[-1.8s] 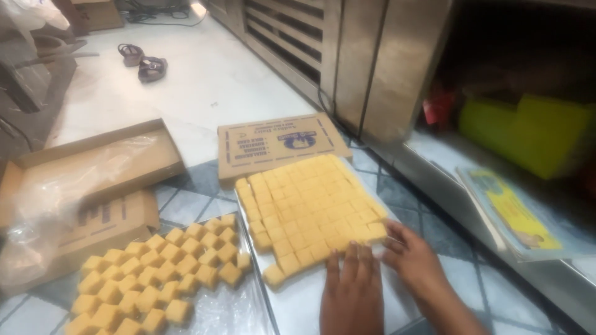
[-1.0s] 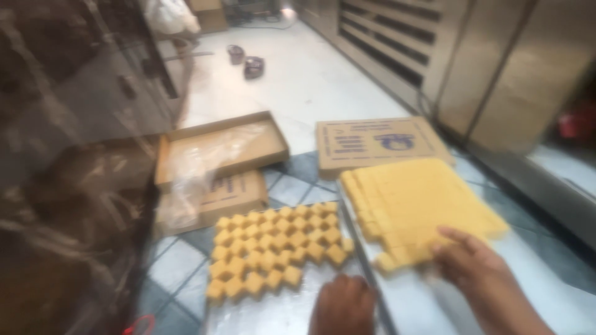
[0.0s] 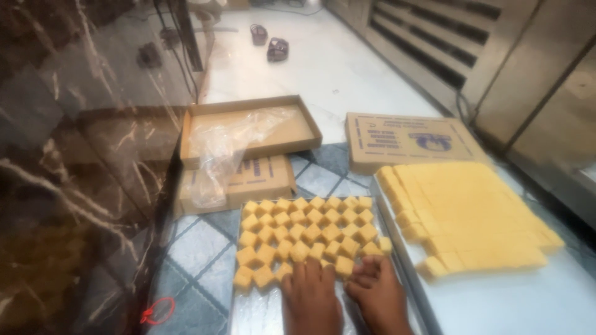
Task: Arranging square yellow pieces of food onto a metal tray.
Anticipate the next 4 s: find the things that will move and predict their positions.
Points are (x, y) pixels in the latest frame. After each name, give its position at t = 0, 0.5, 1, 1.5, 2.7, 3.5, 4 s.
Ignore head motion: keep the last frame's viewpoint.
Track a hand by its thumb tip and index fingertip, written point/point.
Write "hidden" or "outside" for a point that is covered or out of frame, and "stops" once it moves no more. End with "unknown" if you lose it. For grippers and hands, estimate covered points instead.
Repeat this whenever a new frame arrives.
yellow food cube: (535, 259) (535, 259) (535, 259) (534, 263) (365, 268) (360, 263) (360, 263)
left hand: (331, 290)/(328, 270) (351, 302)/(359, 278) (487, 299)/(487, 268) (491, 309)/(485, 295) (353, 288)/(348, 284) (477, 298)/(473, 293) (479, 304)/(472, 296)
right hand: (349, 281)/(364, 264) (528, 286)/(528, 275) (534, 272)/(550, 253) (510, 273)/(525, 257) (368, 278)/(383, 268) (517, 264)/(520, 249) (503, 269)/(523, 256)

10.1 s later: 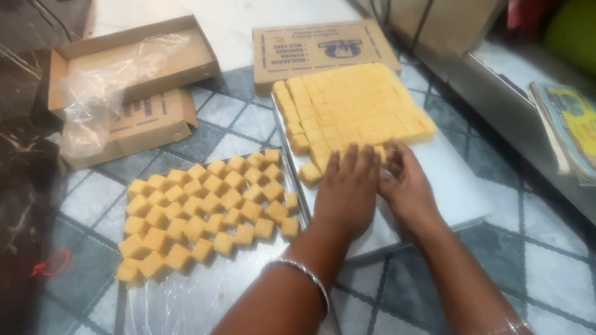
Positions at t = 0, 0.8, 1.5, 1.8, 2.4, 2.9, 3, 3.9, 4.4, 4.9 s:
yellow food cube: (379, 154) (244, 240) (136, 308) (132, 305) (141, 301) (130, 228) stops
yellow food cube: (359, 164) (359, 164) (359, 164) (359, 164) (359, 164) (359, 164) (359, 164) (359, 164) (368, 159) (374, 162)
left hand: (370, 183)/(374, 149) (308, 200)/(310, 167) (130, 334)/(125, 320) (127, 316)/(118, 291) (128, 306)/(126, 283) (118, 314)/(119, 300) (118, 298)/(118, 287) (188, 198)/(177, 173) (346, 194)/(356, 155) (334, 197)/(338, 152)
right hand: (374, 175)/(391, 141) (348, 160)/(369, 138) (127, 316)/(156, 287) (127, 322)/(145, 300) (137, 326)/(143, 301) outside outside (316, 208)/(328, 195) (368, 176)/(384, 145) (370, 172)/(386, 160)

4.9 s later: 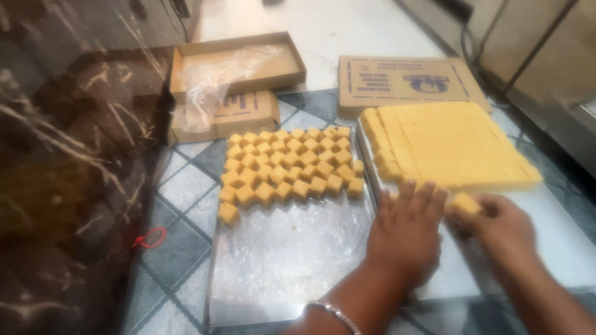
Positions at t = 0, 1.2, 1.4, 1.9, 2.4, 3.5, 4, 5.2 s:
yellow food cube: (464, 205) (245, 223) (249, 220) stops
yellow food cube: (397, 211) (397, 211) (397, 211) (397, 211) (401, 211) (269, 215) (274, 216) (267, 217)
left hand: (426, 230)/(435, 188) (229, 237)/(216, 205) (231, 236)/(217, 201) (381, 248)/(376, 215) (405, 228)/(387, 199) (252, 220)/(257, 217) (258, 218)/(256, 211) (415, 219)/(404, 193)
right hand: (458, 213)/(474, 205) (239, 234)/(257, 215) (268, 243)/(283, 224) (444, 214)/(458, 200) (422, 226)/(443, 198) (262, 225)/(281, 216) (273, 225)/(285, 213) (421, 217)/(433, 199)

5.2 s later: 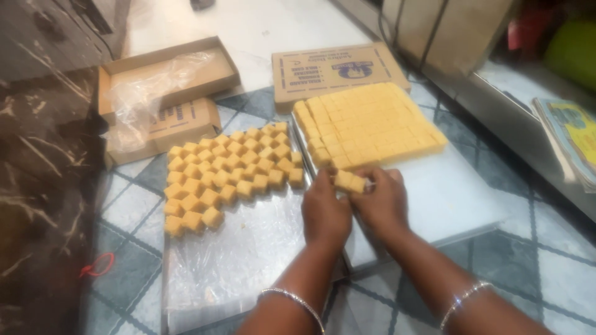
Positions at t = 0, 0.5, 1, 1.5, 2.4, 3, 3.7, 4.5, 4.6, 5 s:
yellow food cube: (357, 184) (336, 172) (240, 211) (222, 209) stops
yellow food cube: (343, 180) (344, 181) (345, 182) (345, 182) (344, 181) (284, 199) (258, 205) (244, 202) stops
left hand: (343, 196)/(332, 172) (261, 207)/(260, 193) (204, 227)/(193, 227) (207, 224)/(200, 214) (339, 195)/(331, 181) (260, 220)/(257, 205) (227, 219)/(224, 208) (353, 200)/(356, 189) (385, 197)/(385, 182) (424, 189)/(415, 149)
right hand: (352, 192)/(361, 173) (326, 182)/(342, 166) (230, 220)/(246, 201) (232, 223)/(242, 196) (345, 194)/(352, 170) (277, 208)/(292, 195) (255, 218)/(273, 196) (440, 174)/(444, 159) (456, 171)/(463, 156) (439, 158)/(456, 129)

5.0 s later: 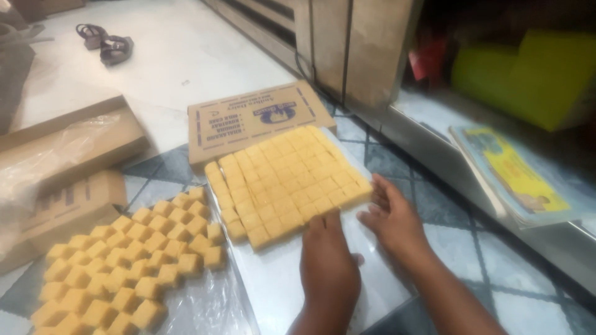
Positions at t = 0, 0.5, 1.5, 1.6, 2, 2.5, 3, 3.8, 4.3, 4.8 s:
yellow food cube: (365, 190) (371, 197) (166, 303) (169, 304) (170, 300) (166, 299) (152, 303) stops
yellow food cube: (352, 195) (352, 195) (352, 195) (352, 195) (352, 195) (352, 195) (357, 196) (366, 198) (200, 265) (180, 284)
left hand: (350, 258)/(334, 214) (348, 275)/(333, 230) outside/(151, 322) outside/(152, 324) (157, 329)/(160, 316) outside/(157, 322) (250, 253)/(243, 233) (296, 260)/(293, 223) (147, 329)/(142, 304) outside/(134, 307)
right hand: (362, 217)/(374, 181) (360, 209)/(379, 193) (158, 320)/(178, 290) (162, 318)/(181, 288) (157, 316)/(186, 287) (165, 310)/(187, 281) (304, 213)/(315, 186) (348, 211)/(370, 198) (194, 277)/(211, 249) (169, 299)/(191, 275)

